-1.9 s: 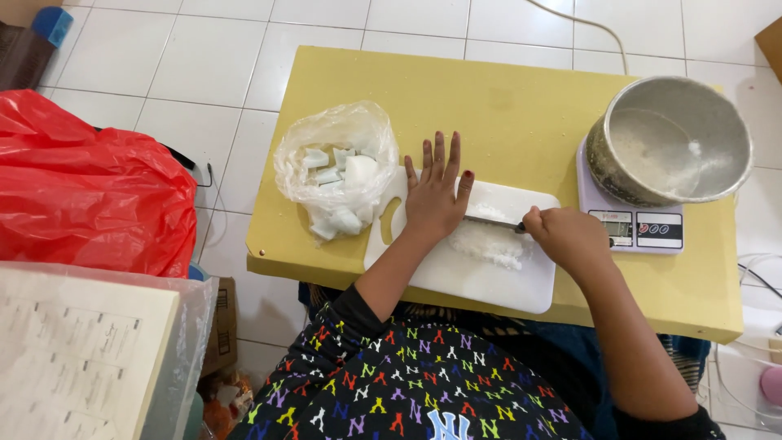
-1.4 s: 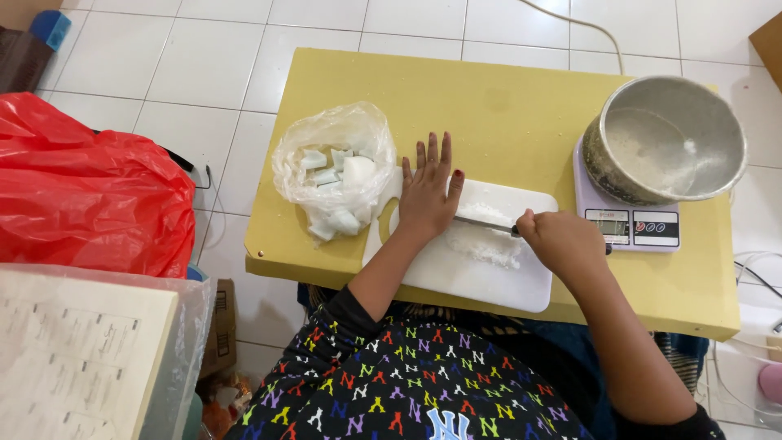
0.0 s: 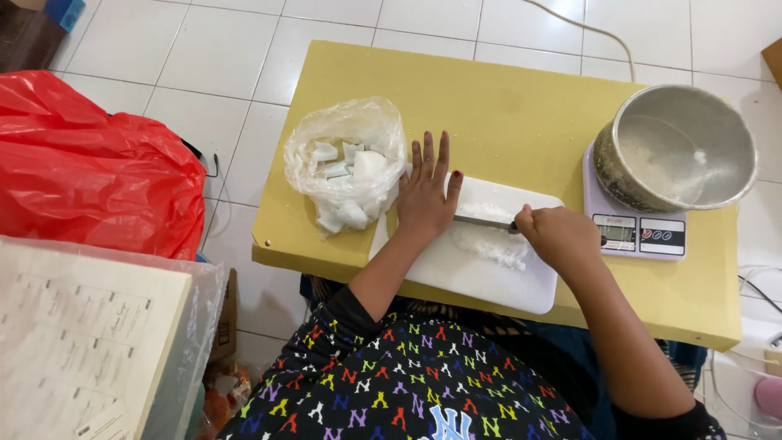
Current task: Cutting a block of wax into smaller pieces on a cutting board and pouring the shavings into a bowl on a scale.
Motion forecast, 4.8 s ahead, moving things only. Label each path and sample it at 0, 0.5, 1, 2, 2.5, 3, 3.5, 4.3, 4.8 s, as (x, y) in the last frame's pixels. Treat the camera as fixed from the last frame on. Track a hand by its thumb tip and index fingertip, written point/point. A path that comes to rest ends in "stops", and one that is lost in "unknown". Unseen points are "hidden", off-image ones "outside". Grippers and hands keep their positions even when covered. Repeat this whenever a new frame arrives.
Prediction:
kitchen knife with red and black handle: (503, 226) (503, 232) (502, 238) (500, 243) (502, 256) (511, 253) (510, 245) (518, 232) (514, 223)
left hand: (460, 173)/(445, 136) (463, 175)/(448, 136) (462, 176)/(448, 137) (459, 179)/(447, 141) (456, 188)/(445, 144) (473, 184)/(463, 141) (468, 181)/(455, 144) (466, 178)/(452, 142) (478, 162)/(467, 125)
right hand: (528, 211)/(536, 237) (528, 222)/(536, 248) (526, 227)/(532, 252) (523, 233)/(529, 257) (516, 269)/(531, 271) (523, 264)/(537, 266) (523, 259)/(537, 259) (544, 223)/(551, 242) (542, 212)/(545, 233)

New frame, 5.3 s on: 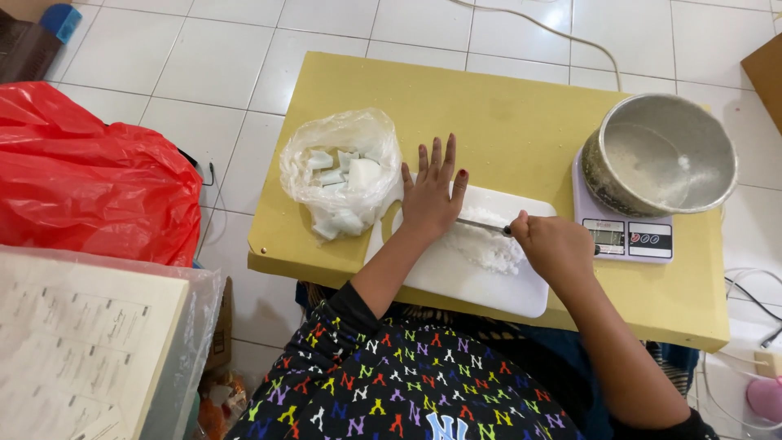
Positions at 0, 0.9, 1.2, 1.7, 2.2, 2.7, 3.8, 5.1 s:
kitchen knife with red and black handle: (501, 230) (492, 240) (490, 240) (489, 241) (491, 245) (506, 247) (510, 233) (515, 219)
left hand: (466, 172)/(452, 137) (465, 179)/(450, 145) (456, 178)/(446, 146) (454, 178)/(442, 145) (456, 183)/(444, 146) (474, 183)/(461, 148) (471, 173)/(457, 141) (474, 157)/(462, 123)
right hand: (528, 218)/(531, 240) (517, 232)/(523, 256) (514, 231)/(520, 252) (511, 234)/(517, 256) (497, 266)/(515, 261) (522, 264)/(531, 261) (541, 223)/(545, 249) (548, 209)/(553, 238)

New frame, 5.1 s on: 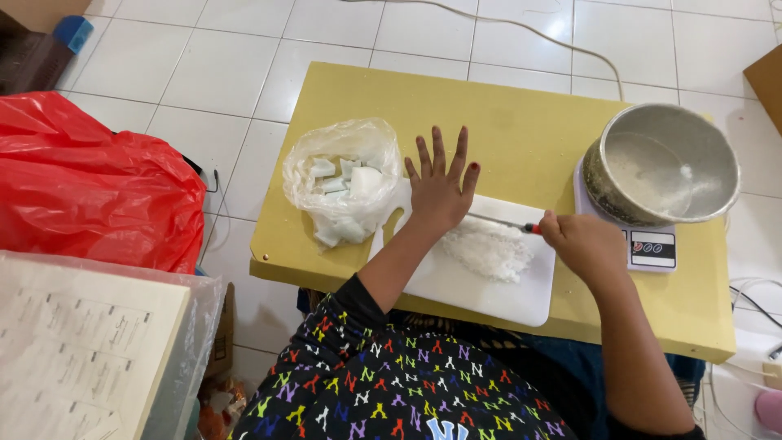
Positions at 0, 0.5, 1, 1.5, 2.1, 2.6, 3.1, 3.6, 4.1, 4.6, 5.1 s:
kitchen knife with red and black handle: (517, 226) (511, 238) (510, 252) (507, 255) (508, 246) (506, 252) (505, 258) (503, 255) stops
left hand: (476, 164)/(464, 131) (476, 177)/(464, 146) (473, 192)/(459, 160) (470, 190)/(457, 157) (468, 188)/(453, 157) (466, 190)/(452, 158) (461, 189)/(450, 158) (461, 192)/(450, 159) (459, 196)/(447, 159) (466, 204)/(453, 166) (461, 205)/(448, 167)
right hand: (550, 217)/(556, 245) (537, 231)/(546, 257) (540, 242)/(545, 271) (541, 250)/(544, 274) (538, 238)/(543, 262) (539, 248)/(543, 273) (539, 253)/(539, 279) (537, 249)/(541, 276) (536, 250)/(544, 277) (533, 249)/(540, 275) (536, 243)/(544, 270)

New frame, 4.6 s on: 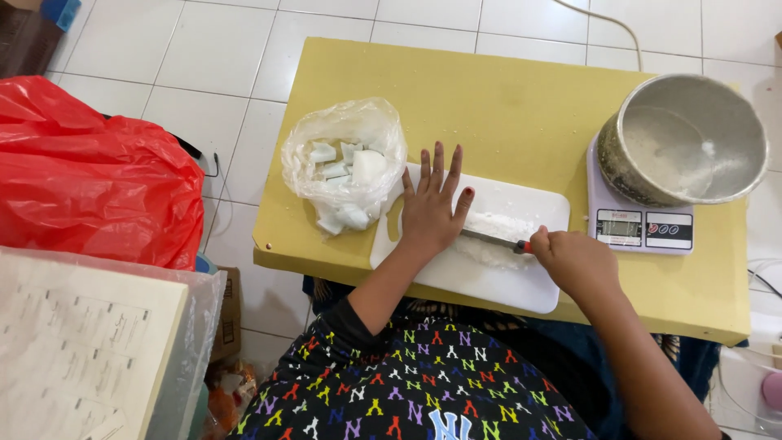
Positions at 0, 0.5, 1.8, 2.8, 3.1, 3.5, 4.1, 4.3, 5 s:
kitchen knife with red and black handle: (508, 244) (510, 238) (516, 241) (517, 228) (516, 230) (515, 220) (515, 222) (536, 224) (547, 233)
left hand: (472, 190)/(459, 149) (467, 190)/(454, 150) (479, 192)/(469, 150) (469, 180)/(457, 143) (469, 181)/(457, 144) (463, 177)/(448, 142) (430, 168)/(426, 133) (424, 186)/(418, 151) (400, 218)/(401, 189)
right hand: (542, 236)/(549, 262) (545, 230)/(553, 256) (548, 231)/(552, 260) (551, 218)/(556, 241) (548, 219)/(553, 243) (545, 203)/(551, 226) (546, 208)/(558, 242) (574, 218)/(584, 269) (566, 251)/(570, 279)

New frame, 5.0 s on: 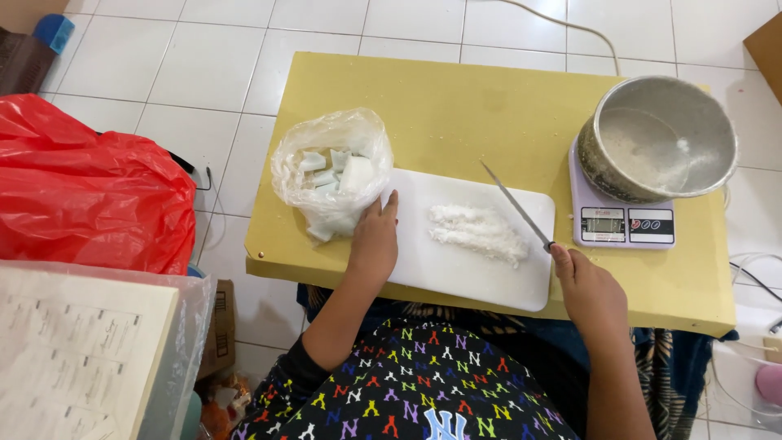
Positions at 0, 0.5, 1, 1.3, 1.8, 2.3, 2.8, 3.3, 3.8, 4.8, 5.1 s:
kitchen knife with red and black handle: (535, 230) (534, 235) (522, 242) (539, 231) (565, 202) (560, 206) (557, 211) (561, 210) (626, 223) (689, 222) (670, 210)
white plastic cutting board: (459, 240) (459, 240) (459, 240) (460, 239) (463, 239) (465, 241) (467, 241) (465, 231) (494, 198) (542, 137) (549, 138)
pile of white wax shavings: (478, 232) (478, 232) (478, 232) (478, 232) (478, 232) (478, 232) (487, 235) (485, 223) (524, 183) (560, 130) (586, 118)
lilac digital kitchen scale: (623, 214) (623, 214) (623, 214) (623, 214) (624, 213) (616, 222) (614, 225) (658, 228) stops
left hand: (392, 221)/(392, 192) (389, 234)/(391, 197) (392, 232)/(395, 201) (381, 230)/(374, 223) (387, 219)/(367, 217) (383, 224)/(364, 216) (391, 224)/(377, 214) (376, 202)/(389, 202) (384, 172)/(399, 171) (440, 95)/(455, 96) (447, 95)/(460, 97)
right hand: (554, 246)/(560, 275) (551, 251)/(555, 279) (541, 264)/(537, 296) (535, 266)/(553, 275) (580, 233)/(597, 199) (564, 234)/(582, 208) (558, 240)/(576, 213) (561, 244)/(575, 223) (640, 264)/(644, 293) (724, 254)/(724, 273) (699, 251)/(671, 270)

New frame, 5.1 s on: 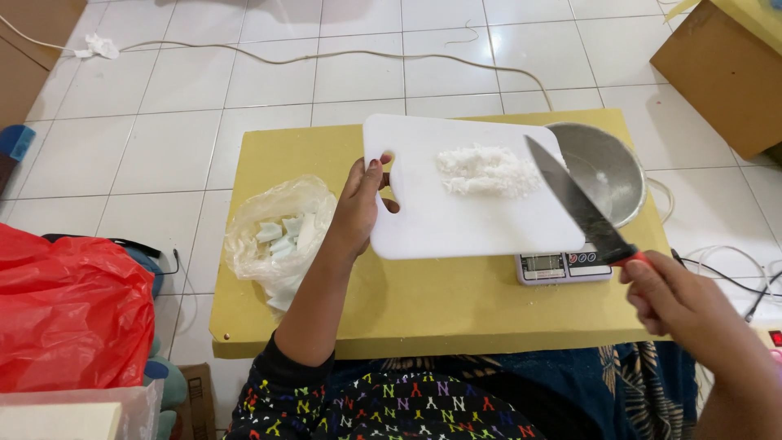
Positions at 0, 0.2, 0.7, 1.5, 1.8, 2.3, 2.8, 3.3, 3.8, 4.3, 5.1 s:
kitchen knife with red and black handle: (599, 232) (532, 260) (583, 255) (508, 232) (505, 218) (569, 222) (595, 217) (546, 188) (583, 214) (572, 228) (594, 220)
pile of white wax shavings: (487, 172) (497, 173) (503, 168) (519, 170) (521, 167) (560, 175) (605, 193) stops
right hand: (631, 268)/(614, 288) (566, 284)/(567, 313) (620, 283)/(616, 314) (539, 258)/(534, 286) (530, 240)/(520, 269) (592, 245)/(575, 266) (618, 239)/(596, 264) (568, 206)/(558, 232) (605, 234)/(586, 258) (595, 247)/(594, 279) (617, 240)/(600, 268)

